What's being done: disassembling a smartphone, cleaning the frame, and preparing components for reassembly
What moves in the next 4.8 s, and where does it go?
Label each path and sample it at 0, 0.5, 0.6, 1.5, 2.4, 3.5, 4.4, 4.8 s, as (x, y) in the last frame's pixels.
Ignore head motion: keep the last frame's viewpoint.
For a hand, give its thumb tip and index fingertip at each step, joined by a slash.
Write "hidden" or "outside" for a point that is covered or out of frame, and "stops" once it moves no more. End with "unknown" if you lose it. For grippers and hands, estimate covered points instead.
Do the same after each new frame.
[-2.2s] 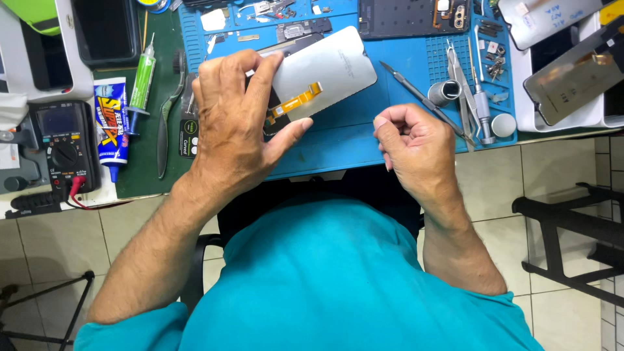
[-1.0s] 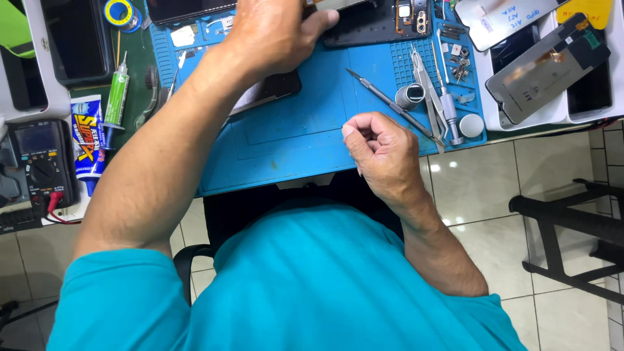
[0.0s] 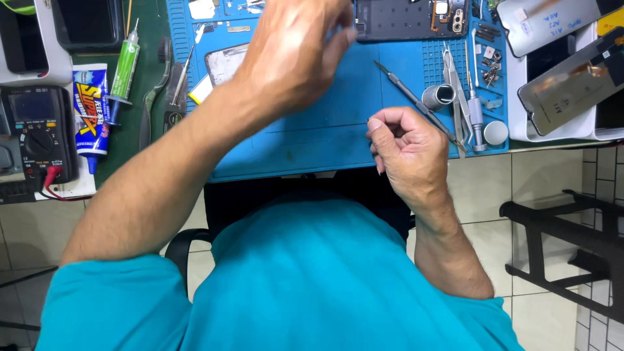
tiny thin black strip: hidden hidden hidden (308, 151) (306, 139) (311, 136) (289, 116) (289, 114)
right hand: (372, 120)/(370, 124) (335, 137)/(342, 131) (328, 143)/(334, 133) (318, 159)/(316, 147) (340, 120)/(346, 100) (321, 129)/(331, 103) (303, 115)/(313, 89) (305, 113)/(312, 90)

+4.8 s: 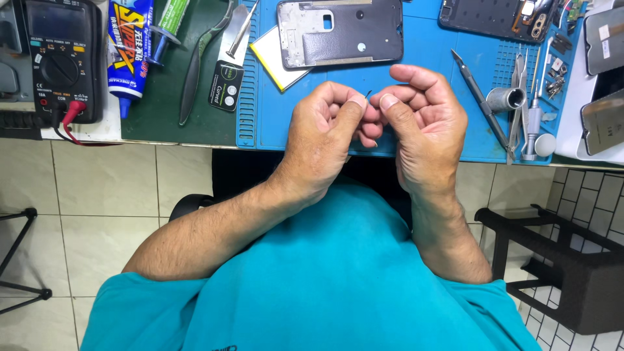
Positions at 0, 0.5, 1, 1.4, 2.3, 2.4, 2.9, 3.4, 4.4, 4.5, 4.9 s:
tiny thin black strip: (369, 94) (372, 96) (389, 107) (391, 100) (398, 105) (398, 106) (395, 109) (406, 104) (394, 112) stops
left hand: (365, 97)/(365, 105) (367, 100)/(367, 107) (378, 107)/(382, 120) (385, 101)/(384, 115) (393, 106)/(385, 116) (391, 107)/(385, 116) (388, 109)/(384, 118) (395, 99)/(385, 110) (389, 103)/(389, 109) stops
right hand: (386, 96)/(396, 71) (400, 94)/(406, 81) (456, 97)/(433, 126) (444, 102)/(448, 89) (411, 111)/(415, 103) (406, 111)/(411, 103) (401, 112)/(400, 105) (410, 107)/(410, 114) (400, 111)/(402, 119) (399, 112)/(401, 120) (396, 114)/(399, 121)

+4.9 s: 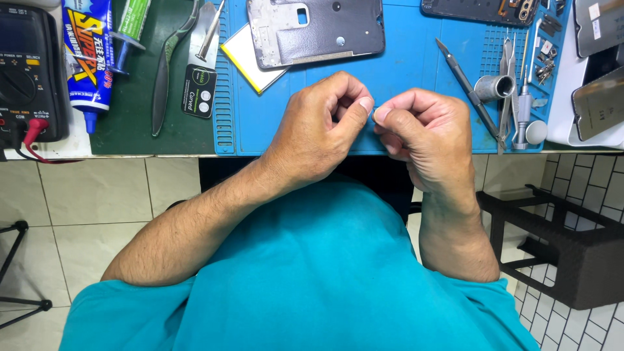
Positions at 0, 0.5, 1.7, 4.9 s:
tiny thin black strip: (374, 110) (374, 108) (374, 103) (415, 96)
left hand: (369, 101)/(368, 111) (366, 97)/(365, 108) (367, 92)/(367, 103) (368, 21)/outside
right hand: (377, 111)/(381, 118) (381, 107)/(383, 115) (380, 102)/(379, 107) (423, 99)/(415, 106)

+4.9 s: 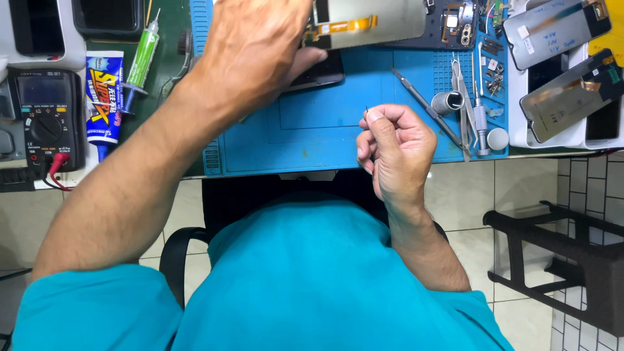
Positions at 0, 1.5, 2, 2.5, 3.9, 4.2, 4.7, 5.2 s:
phone display panel with orange flex cable: (366, 20) (321, 51) hidden hidden outside outside outside hidden
tiny thin black strip: (367, 109) hidden hidden hidden (315, 97) (325, 98) stops
left hand: (320, 54)/(299, 10) (294, 107)/(258, 39) unknown
right hand: (372, 111)/(369, 119) (393, 111)/(391, 103) (433, 144)/(436, 137) (424, 142)/(419, 139) (334, 95)/(333, 94) (335, 91)/(332, 94) (334, 91)/(330, 97) (335, 94)/(332, 100)

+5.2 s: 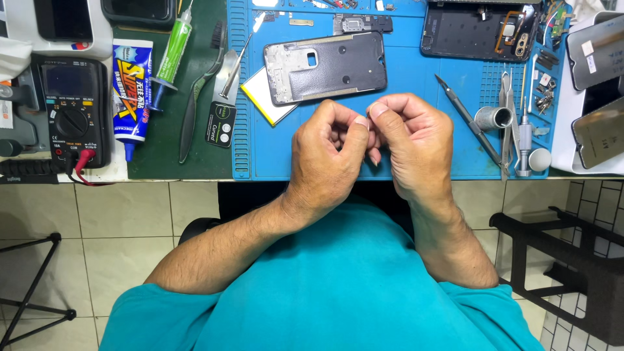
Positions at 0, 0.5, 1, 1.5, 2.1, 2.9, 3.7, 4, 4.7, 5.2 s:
tiny thin black strip: (369, 114) hidden hidden hidden (389, 122) (389, 120) (390, 117) (373, 35) outside outside
black and silver phone mid-frame: (325, 67) (325, 67) (348, 77) (338, 128) (332, 125) stops
left hand: (360, 119)/(364, 127) (353, 103)/(340, 54) (340, 99)/(356, 14) (338, 156)/(347, 81) (337, 156)/(346, 80) (339, 161)/(346, 81) (378, 131)/(375, 130) (355, 38)/(356, 45) outside outside
right hand: (376, 106)/(372, 112) (417, 95)/(412, 104) (428, 101)/(422, 110) (398, 117)/(402, 122) (394, 116)/(399, 121) (395, 115)/(397, 119) (397, 107)/(396, 117) (382, 26)/(382, 45) outside outside

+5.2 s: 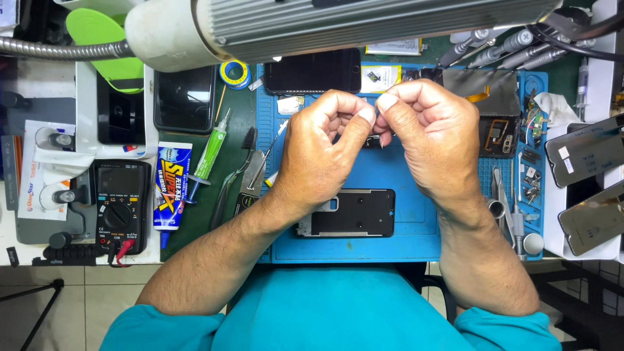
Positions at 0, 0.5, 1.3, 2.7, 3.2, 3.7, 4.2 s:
tiny thin black strip: (375, 103) (366, 101) (359, 101) (363, 110) (363, 104) (371, 106) (366, 107)
left hand: (371, 110)/(373, 119) (361, 106)/(364, 112) (354, 103)/(357, 108) (359, 115)/(370, 125) (354, 109)/(367, 116) (365, 115)/(370, 117) (357, 111)/(365, 117)
right hand: (381, 96)/(381, 108) (384, 93)/(370, 101) (366, 103)/(360, 104) (374, 101)/(362, 100) (378, 99)/(370, 103) (383, 100)/(378, 103) (378, 103)/(369, 106)

